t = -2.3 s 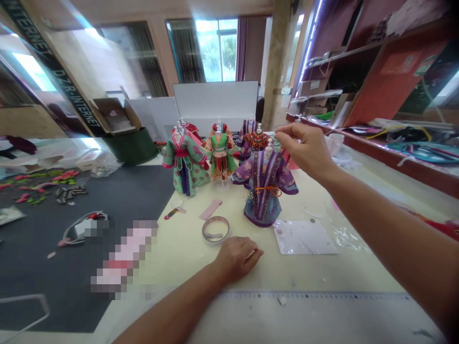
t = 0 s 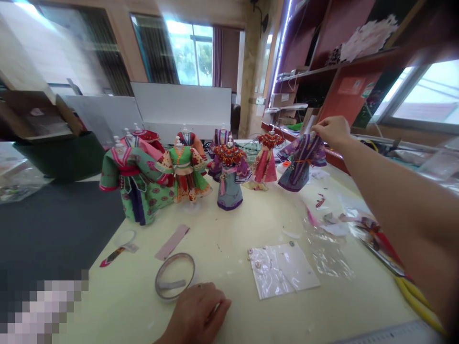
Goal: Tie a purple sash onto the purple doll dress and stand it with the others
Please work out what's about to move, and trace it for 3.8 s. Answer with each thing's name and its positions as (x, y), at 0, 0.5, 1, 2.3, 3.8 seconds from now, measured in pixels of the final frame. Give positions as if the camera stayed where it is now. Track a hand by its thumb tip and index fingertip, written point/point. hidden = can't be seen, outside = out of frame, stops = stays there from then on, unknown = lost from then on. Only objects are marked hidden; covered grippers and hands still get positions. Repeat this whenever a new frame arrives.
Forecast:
purple doll dress on a mini mannequin: (301, 161) (299, 162) (298, 165) (270, 171) (269, 171)
right hand: (313, 129)/(315, 129) (309, 132)/(311, 133) (305, 130)/(307, 133) (273, 134)/(277, 141) (314, 276)/(311, 265)

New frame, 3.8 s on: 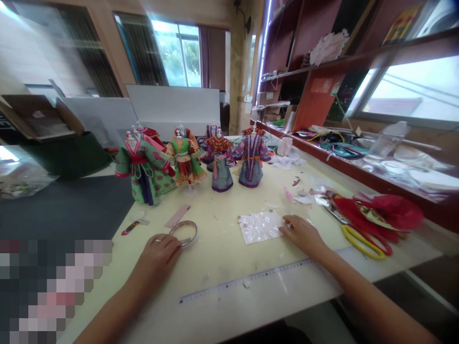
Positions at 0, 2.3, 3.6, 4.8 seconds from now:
white card in plastic sleeve: (263, 226) (278, 202) stops
roll of tape: (184, 234) (186, 219) (180, 215) (180, 215)
red and yellow circular skirt: (391, 214) (409, 185) (208, 238) (199, 250)
left hand: (179, 248)/(181, 247) (181, 232)/(183, 229) (211, 237)/(206, 226) (188, 219)/(201, 223)
right hand: (283, 227)/(283, 222) (409, 173)/(400, 176) (223, 238)/(223, 232) (220, 240)/(216, 213)

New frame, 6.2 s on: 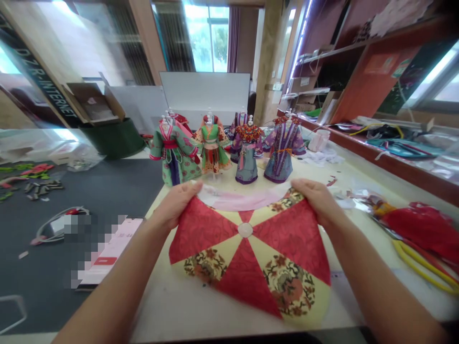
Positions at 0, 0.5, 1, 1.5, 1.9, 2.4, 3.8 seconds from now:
red and yellow circular skirt: (247, 250) (245, 269) (246, 268) (245, 266) (243, 263) (243, 261) (242, 250)
left hand: (204, 182)/(206, 190) (206, 202)/(205, 199) (212, 214)/(214, 206) (212, 215)/(214, 208) (203, 207)/(204, 200) (230, 227)/(230, 225) (225, 215)/(224, 204)
right hand: (293, 182)/(290, 192) (277, 204)/(275, 205) (261, 222)/(258, 216) (261, 218)/(260, 217) (261, 215)/(262, 219) (263, 206)/(264, 210) (272, 204)/(270, 200)

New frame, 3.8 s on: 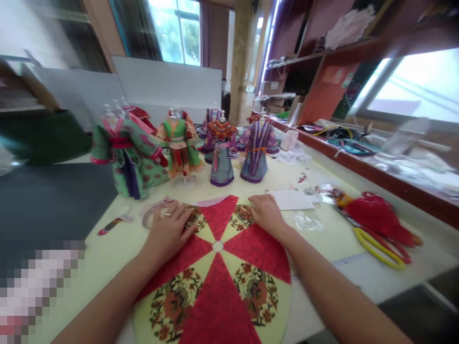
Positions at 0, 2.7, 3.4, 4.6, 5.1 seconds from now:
red and yellow circular skirt: (217, 268) outside stops
red doll jacket with pink lining: (375, 215) (210, 217) (195, 220) (206, 271) (195, 286)
green doll top with pink trim: hidden (233, 236) (227, 241) (232, 226) (232, 226)
left hand: (197, 225)/(197, 212) (179, 214)/(180, 216) (150, 214)/(154, 210) (163, 295)/(174, 297) (156, 238)/(163, 231)

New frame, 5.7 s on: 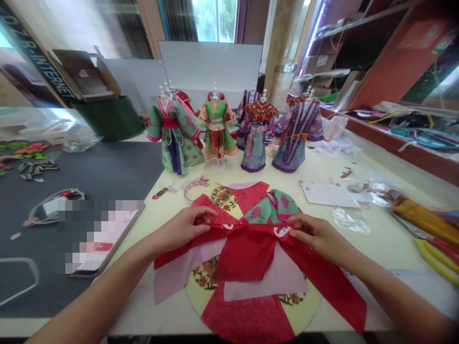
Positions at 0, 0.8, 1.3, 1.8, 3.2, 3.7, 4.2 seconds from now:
green doll top with pink trim: (273, 209) (271, 200) (268, 186) (258, 207) (249, 225) (248, 225) (252, 221)
left hand: (211, 226)/(218, 219) (253, 240)/(255, 239) (259, 192)/(254, 192) (234, 198)/(230, 199) (235, 212)/(233, 214) (226, 210)/(233, 203) (222, 209)/(227, 207)
right hand: (291, 230)/(285, 224) (287, 177)/(287, 182) (283, 164)/(283, 170) (274, 195)/(269, 190) (267, 214)/(265, 216) (273, 209)/(267, 206) (282, 207)/(279, 203)

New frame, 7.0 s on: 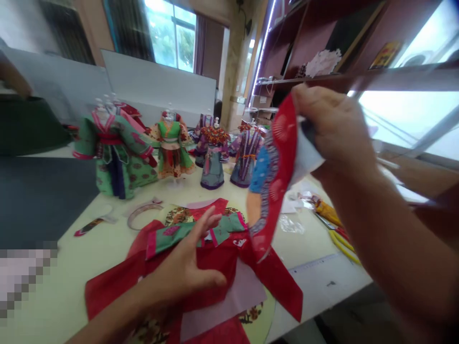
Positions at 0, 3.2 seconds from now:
blue, orange and red patchwork garment: (273, 177) (185, 238)
left hand: (222, 266)/(214, 209) (171, 229)/(187, 207)

